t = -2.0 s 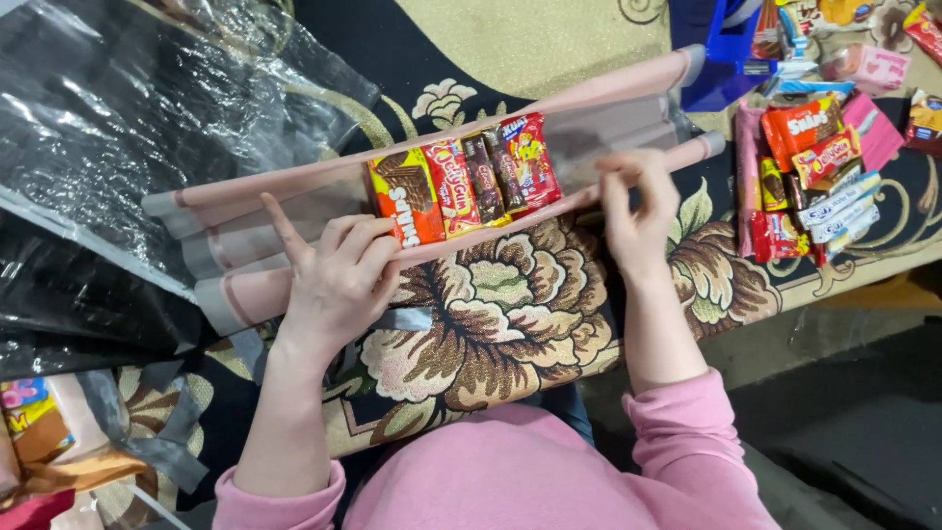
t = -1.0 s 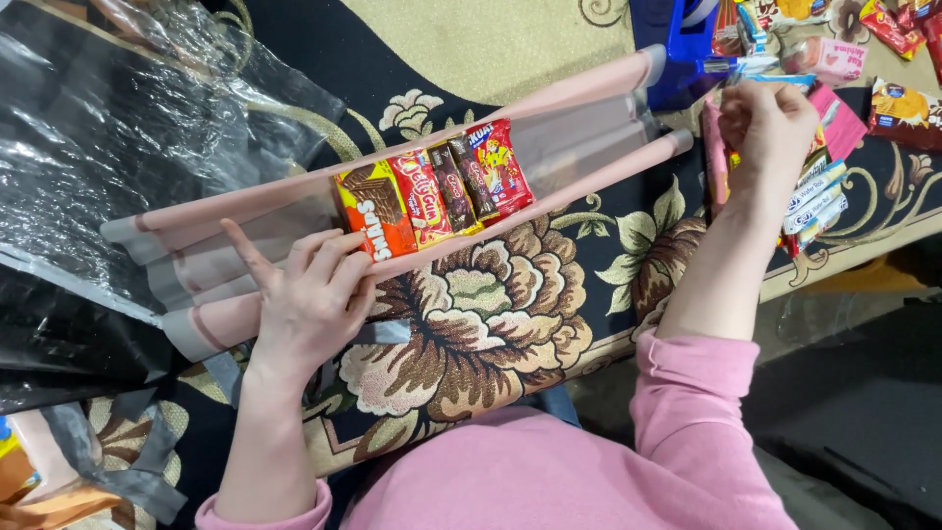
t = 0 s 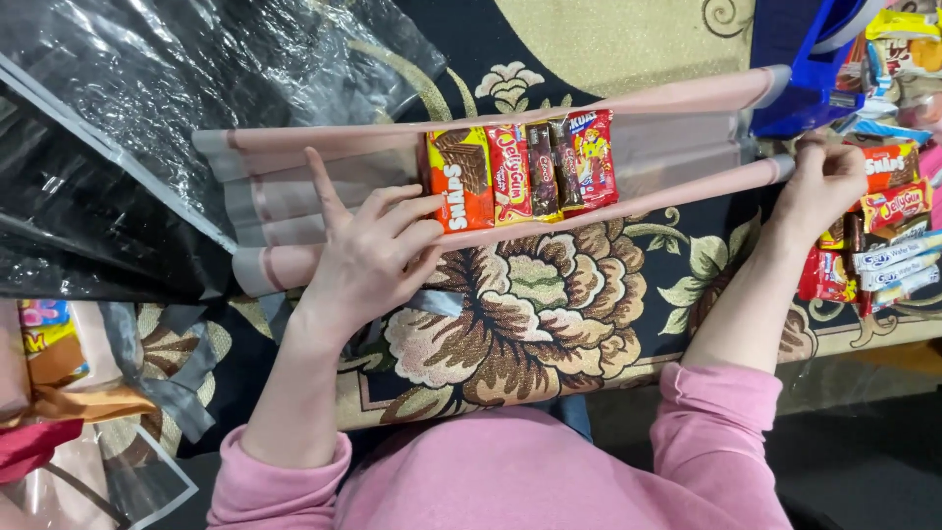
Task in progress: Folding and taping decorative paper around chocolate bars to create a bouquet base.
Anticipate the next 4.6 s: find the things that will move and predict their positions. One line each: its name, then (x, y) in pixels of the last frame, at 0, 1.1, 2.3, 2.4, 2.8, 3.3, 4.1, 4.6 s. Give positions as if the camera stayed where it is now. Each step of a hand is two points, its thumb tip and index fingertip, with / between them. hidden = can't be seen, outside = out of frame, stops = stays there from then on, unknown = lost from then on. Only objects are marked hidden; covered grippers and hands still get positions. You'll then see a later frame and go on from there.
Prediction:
piece of clear tape: (802, 141) (454, 234) (450, 244) (451, 244) (460, 252) (463, 242) hidden hidden
left hand: (442, 236)/(437, 234) (429, 235)/(426, 228) (434, 233)/(444, 226) (438, 231)/(444, 225) (439, 230)/(445, 224) (439, 225)/(443, 223) (454, 228)/(450, 229) (506, 200)/(504, 138)
right hand: (811, 140)/(811, 155) (452, 235)/(472, 193) (458, 253)/(474, 243) (460, 256)/(476, 246) (471, 263)/(482, 256) (462, 261)/(464, 266) (566, 201)/(562, 187) (523, 194)/(551, 122)

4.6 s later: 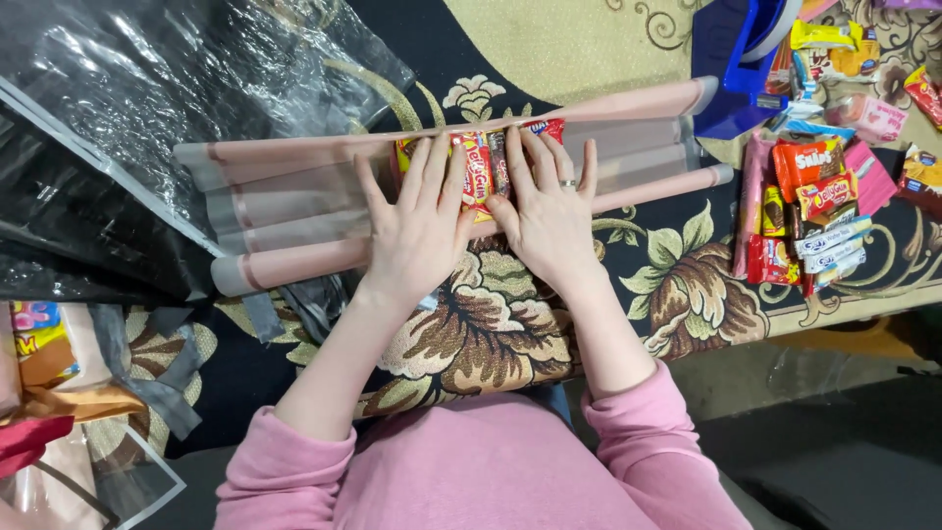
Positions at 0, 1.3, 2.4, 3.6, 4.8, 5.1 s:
left hand: (470, 201)/(464, 145) (474, 201)/(469, 145) (417, 176)/(397, 155) (478, 208)/(471, 168) (350, 149)/(306, 106) (129, 185)/(9, 175)
right hand: (485, 195)/(508, 130) (588, 146)/(553, 114) (556, 152)/(553, 162) (576, 143)/(565, 137) (466, 244)/(471, 156) (464, 242)/(469, 158)

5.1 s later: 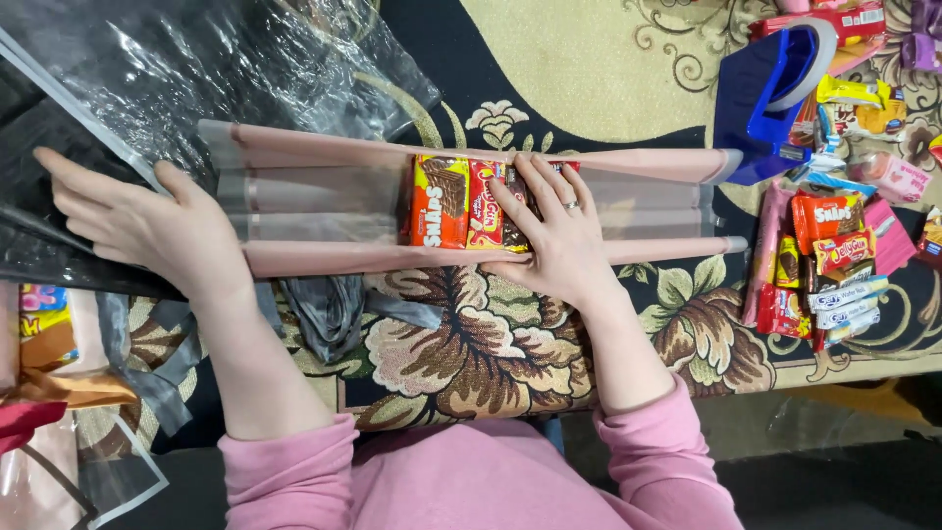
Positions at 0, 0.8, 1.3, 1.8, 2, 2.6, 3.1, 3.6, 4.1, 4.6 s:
pink paper wrap with chocolate bars: (486, 206) (491, 207) (491, 204) (497, 205) (497, 205) (503, 206) (491, 201) (489, 208) (499, 231) (464, 314)
clear cellophane sheet with white border: (235, 74) (242, 69) (319, 92) (488, 152) (503, 165) (490, 182) (484, 199) (479, 206) (471, 214) (443, 307)
left hand: (154, 175)/(40, 156) (134, 137)/(123, 122) (376, 202)/(373, 158) (484, 256)/(442, 192) (434, 244)/(382, 185) (489, 271)/(476, 169) (486, 290)/(492, 244) (439, 264)/(469, 255) (400, 262)/(467, 240) (387, 267)/(434, 251)
right hand: (477, 263)/(490, 181) (480, 266)/(495, 181) (516, 296)/(525, 170) (745, 220)/(782, 200) (728, 239)/(783, 211) (555, 156)/(553, 110) (520, 154)/(529, 143) (502, 135)/(502, 155) (534, 177)/(512, 181) (507, 409)/(540, 289)

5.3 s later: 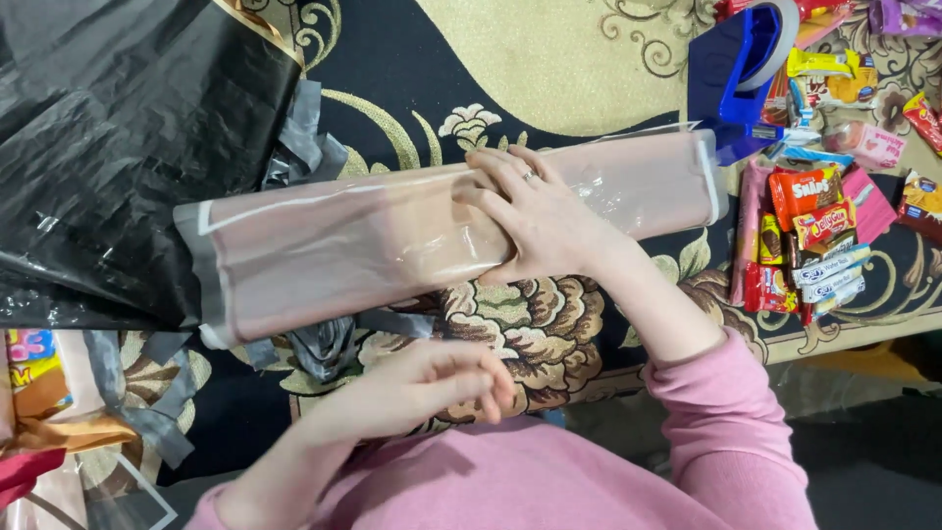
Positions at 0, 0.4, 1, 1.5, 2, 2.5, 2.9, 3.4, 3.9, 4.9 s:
pink paper wrap with chocolate bars: (464, 225) (464, 218) (462, 229) (467, 240) (479, 234) stops
clear cellophane sheet with white border: (449, 228) (455, 213) (452, 208) (459, 211) (469, 215) (470, 246) (470, 247) (471, 248) (480, 264) (471, 243)
left hand: (495, 381)/(508, 397) (456, 147)/(461, 140) (449, 132)/(440, 133) (465, 130)/(448, 123) (441, 170)/(448, 163) (298, 189)/(316, 198) (268, 230)/(303, 224) (429, 239)/(439, 216) (445, 301)/(450, 230) (443, 295)/(441, 236)
right hand: (478, 288)/(460, 194) (468, 239)/(462, 185) (473, 200)/(486, 173) (473, 206)/(484, 184) (574, 172)/(574, 135) (633, 177)/(625, 179) (622, 182)/(614, 184) (623, 182)/(610, 189) (500, 362)/(501, 339) (490, 274)/(497, 274)

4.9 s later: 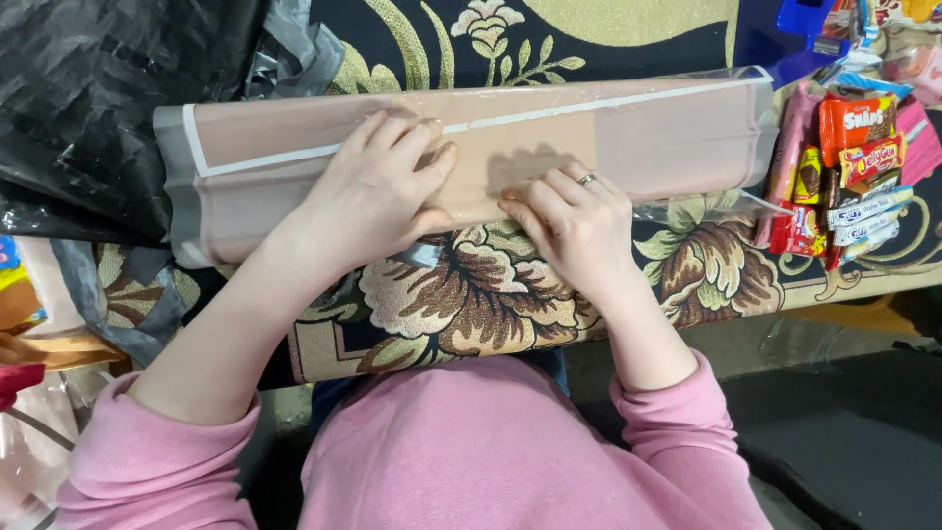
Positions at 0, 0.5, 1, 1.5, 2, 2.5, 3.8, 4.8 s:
pink paper wrap with chocolate bars: (493, 158) (493, 156) (483, 160) (492, 157) (480, 162) (495, 162) (513, 157) (493, 159)
clear cellophane sheet with white border: (483, 165) (485, 161) (478, 164) (482, 161) (475, 166) (481, 166) (505, 169) (505, 169)
left hand: (449, 222)/(450, 154) (441, 204)/(449, 155) (449, 188)/(454, 146) (512, 187)/(503, 119) (450, 174)/(448, 116) (515, 195)/(511, 127) (617, 77)/(608, 75) (613, 97)/(593, 107)
right hand: (504, 198)/(513, 197) (552, 158)/(579, 135) (471, 167)/(518, 99) (494, 153)/(520, 105) (498, 151)/(519, 105) (509, 156)/(525, 108) (705, 99)/(707, 77) (686, 108)/(690, 100)

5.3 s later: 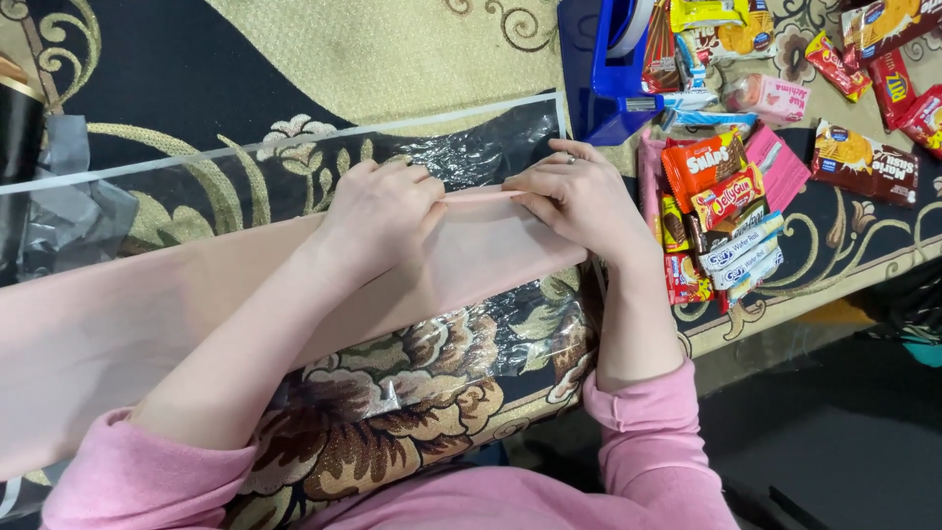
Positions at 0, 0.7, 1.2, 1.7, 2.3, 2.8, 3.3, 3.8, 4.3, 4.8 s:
left hand: (438, 201)/(430, 208) (435, 198)/(421, 214) (438, 203)/(424, 216) (431, 228)/(418, 202) (431, 220)/(416, 220) (435, 226)/(420, 220) (425, 259)/(416, 222) (421, 258)/(411, 222) (437, 261)/(419, 240) (436, 264)/(414, 247)
right hand: (516, 194)/(513, 189) (523, 201)/(532, 179) (492, 308)/(490, 259) (467, 283)/(466, 266) (468, 267)/(462, 266) (465, 259)/(455, 249) (454, 253)/(435, 224) (422, 247)/(443, 245) (440, 256)/(447, 237) (447, 240)/(459, 231)

